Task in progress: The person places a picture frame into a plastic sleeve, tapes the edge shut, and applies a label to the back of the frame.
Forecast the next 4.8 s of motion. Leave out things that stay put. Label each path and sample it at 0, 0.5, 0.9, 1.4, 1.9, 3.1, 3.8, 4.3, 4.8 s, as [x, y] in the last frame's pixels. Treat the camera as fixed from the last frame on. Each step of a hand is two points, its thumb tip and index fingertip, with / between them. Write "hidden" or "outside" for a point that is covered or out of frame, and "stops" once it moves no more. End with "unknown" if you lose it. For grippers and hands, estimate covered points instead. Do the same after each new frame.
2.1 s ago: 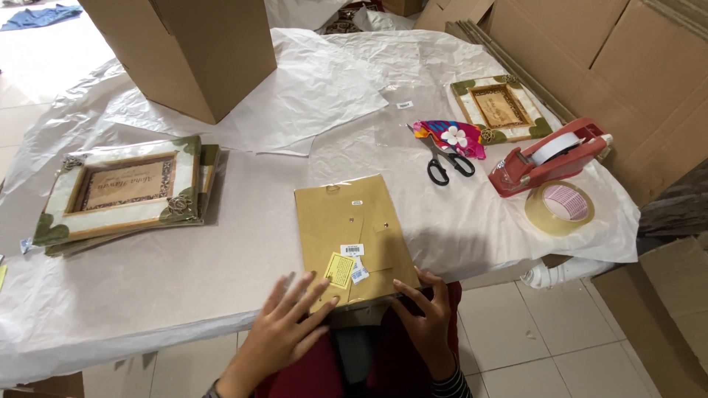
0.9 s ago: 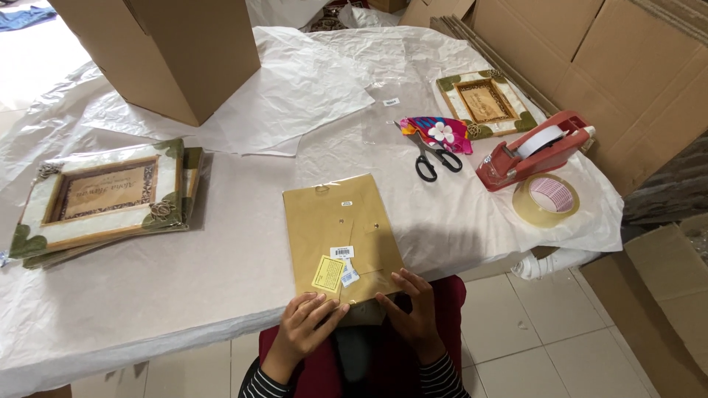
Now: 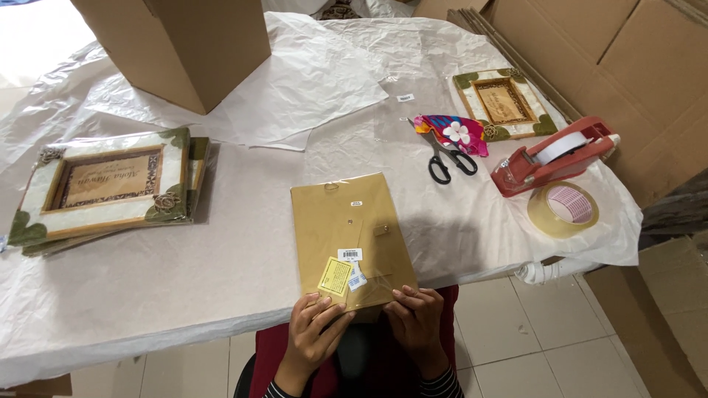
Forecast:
right hand: [386, 305]/[389, 304] [385, 302]/[389, 301] [383, 302]/[388, 297] [377, 306]/[379, 306] [384, 301]/[387, 302] [535, 194]/[540, 194] [535, 155]/[523, 163] [537, 155]/[525, 159] [517, 159]/[524, 167]

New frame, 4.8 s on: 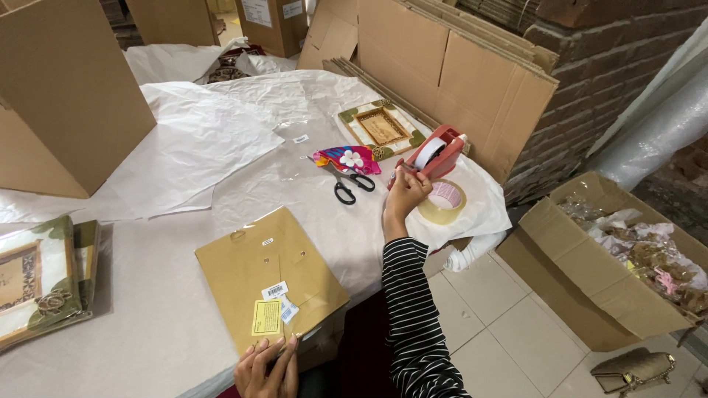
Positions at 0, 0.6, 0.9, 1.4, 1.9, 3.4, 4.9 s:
right hand: [401, 166]/[408, 171] [400, 163]/[404, 169] [396, 164]/[410, 165] [398, 164]/[393, 174] [397, 163]/[399, 170] [398, 165]/[393, 178] [396, 166]/[393, 181]

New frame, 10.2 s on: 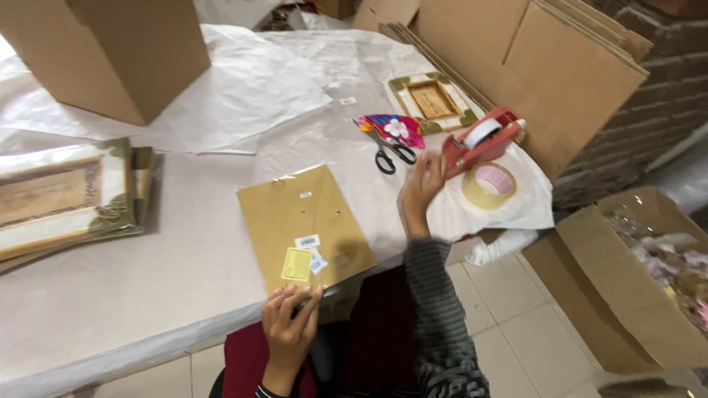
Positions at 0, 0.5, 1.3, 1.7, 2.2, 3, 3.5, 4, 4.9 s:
picture frame in clear plastic sleeve: [304, 228] [306, 230] [311, 238] stops
small strip of clear tape: [406, 214] [344, 305] [332, 312] [329, 317] [328, 329] [328, 344] [322, 341] [324, 336] [347, 319]
left hand: [316, 296]/[321, 293] [317, 297]/[319, 291] [317, 310]/[319, 304] [317, 309]/[320, 302] [311, 311]/[316, 304] [328, 357]/[331, 350] [314, 347]/[316, 345] [320, 348]/[320, 338] [301, 311]/[313, 293]
right hand: [423, 158]/[420, 169] [348, 304]/[344, 310] [336, 306]/[332, 319] [326, 320]/[329, 316] [327, 328]/[327, 322] [328, 344]/[326, 340] [330, 347]/[329, 329] [330, 341]/[332, 341] [355, 325]/[364, 325]

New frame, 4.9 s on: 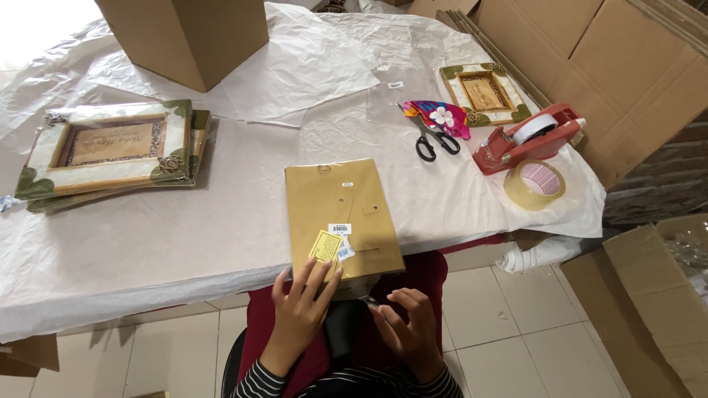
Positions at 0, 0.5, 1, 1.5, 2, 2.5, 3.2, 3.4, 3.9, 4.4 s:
small strip of clear tape: [368, 301] [364, 295] [361, 289] [362, 287] [361, 288] [360, 288] [358, 286] [357, 286] [355, 289] [353, 291]
right hand: [375, 308]/[385, 309] [364, 298]/[368, 305] [367, 292]/[365, 302] [366, 293]/[363, 302] [365, 294]/[361, 301] [365, 293]/[362, 299] [360, 292]/[362, 299] [361, 293]/[360, 299] [354, 292]/[362, 300] [358, 298]/[357, 296]

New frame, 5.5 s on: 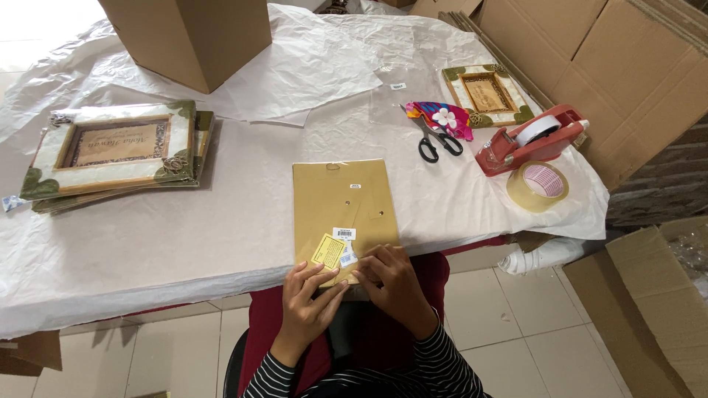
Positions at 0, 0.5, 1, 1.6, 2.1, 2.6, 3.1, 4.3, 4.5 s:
picture frame in clear plastic sleeve: [345, 222] [345, 224] [346, 223] [272, 185] [109, 130] [99, 153] stops
left hand: [345, 288]/[344, 284] [338, 285]/[350, 274] [344, 278]/[351, 266] [199, 232]/[199, 245] [35, 170]/[49, 186] [23, 168]/[0, 165] [215, 138]/[198, 118] [294, 142]/[286, 130] [293, 140]/[285, 130]
right hand: [354, 272]/[361, 269] [393, 262]/[395, 251] [386, 279]/[407, 253] [381, 281]/[397, 269] [383, 281]/[399, 269] [388, 278]/[404, 264] [388, 272]/[404, 261] [312, 120]/[330, 103] [317, 119]/[330, 98]

